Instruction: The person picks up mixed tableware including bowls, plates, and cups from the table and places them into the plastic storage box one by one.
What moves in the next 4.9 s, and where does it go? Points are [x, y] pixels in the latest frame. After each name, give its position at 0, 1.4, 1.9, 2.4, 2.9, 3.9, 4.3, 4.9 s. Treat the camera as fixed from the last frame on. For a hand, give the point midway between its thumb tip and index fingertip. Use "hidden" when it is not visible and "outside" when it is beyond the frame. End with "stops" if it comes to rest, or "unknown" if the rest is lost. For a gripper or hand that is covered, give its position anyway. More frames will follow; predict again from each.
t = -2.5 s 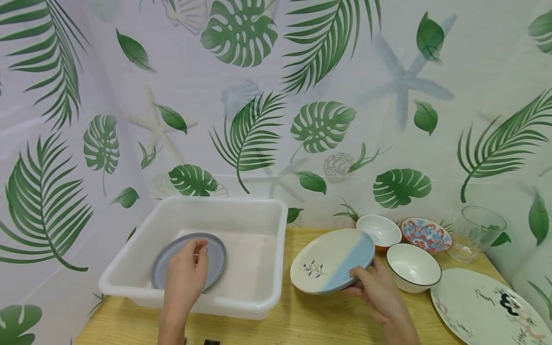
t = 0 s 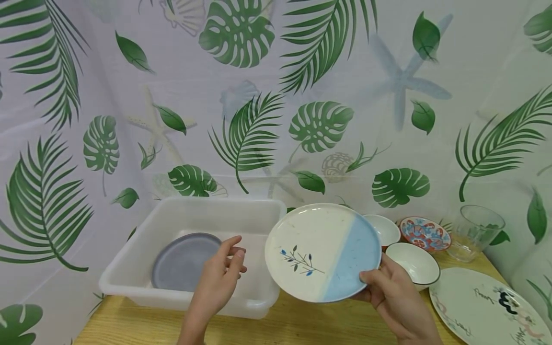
cream and blue plate with sprig motif: [323, 252] [310, 264] [309, 264] [306, 262] [304, 261] [294, 261] [286, 258] [275, 257]
left hand: [255, 238] [269, 250] [269, 251] [270, 252] [266, 249] [256, 246] [248, 243] [239, 238]
right hand: [360, 251] [349, 256] [349, 255] [347, 254] [344, 254] [337, 256] [329, 257] [316, 256]

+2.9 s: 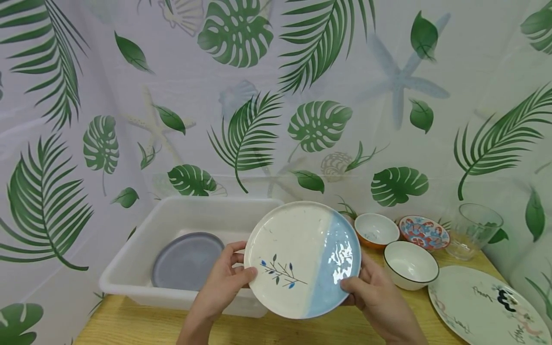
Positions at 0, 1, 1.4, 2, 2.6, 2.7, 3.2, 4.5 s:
cream and blue plate with sprig motif: [303, 260] [293, 259] [285, 257] [274, 255] [256, 247] [252, 244] [227, 232] [190, 236]
left hand: [266, 248] [255, 245] [247, 242] [238, 237] [224, 234] [221, 233] [203, 232] [170, 231]
right hand: [343, 253] [336, 255] [328, 255] [315, 255] [303, 256] [300, 258] [285, 267] [273, 278]

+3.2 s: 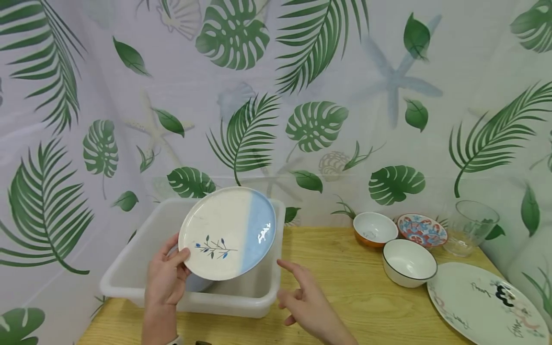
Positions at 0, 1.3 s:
cream and blue plate with sprig motif: [227, 233] [190, 238]
left hand: [203, 233] [170, 233]
right hand: [285, 266] [273, 278]

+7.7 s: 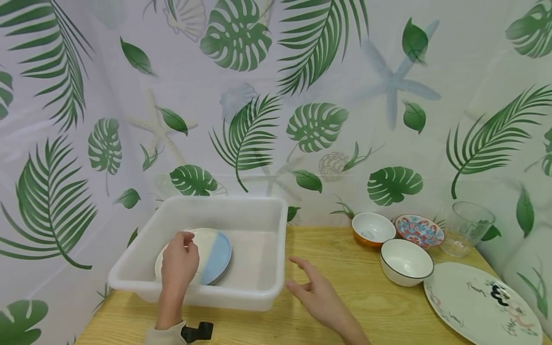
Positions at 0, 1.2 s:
left hand: [208, 232] [223, 238]
right hand: [294, 260] [362, 243]

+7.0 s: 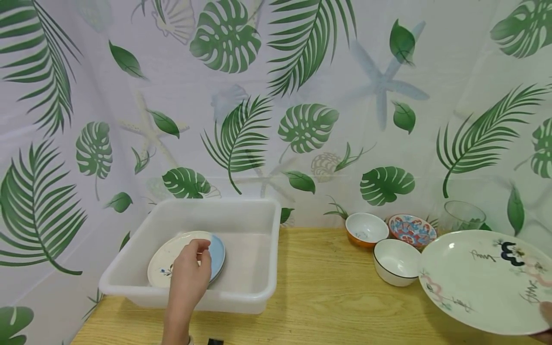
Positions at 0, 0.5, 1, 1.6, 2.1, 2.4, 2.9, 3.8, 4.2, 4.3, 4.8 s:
large white floral plate: hidden hidden [423, 266] [377, 274] [355, 283] [348, 285] [341, 287] [323, 283] [313, 281] [311, 281] [304, 279]
left hand: [224, 240] [241, 243] [268, 253] [299, 257] [307, 260] [306, 262] [301, 263] [290, 257] [281, 252] [279, 251] [273, 248]

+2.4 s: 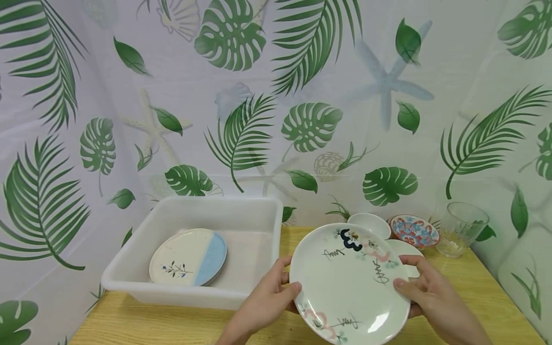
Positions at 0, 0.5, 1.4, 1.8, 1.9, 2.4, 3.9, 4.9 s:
large white floral plate: [349, 285] [343, 287] [324, 283] [315, 281] [312, 280] [305, 278] [258, 255] [226, 241]
left hand: [308, 261] [303, 262] [292, 256] [283, 251] [281, 250] [275, 247] [231, 234] [203, 231]
right hand: [392, 262] [386, 262] [369, 263] [360, 264] [357, 264] [352, 265] [311, 252] [278, 256]

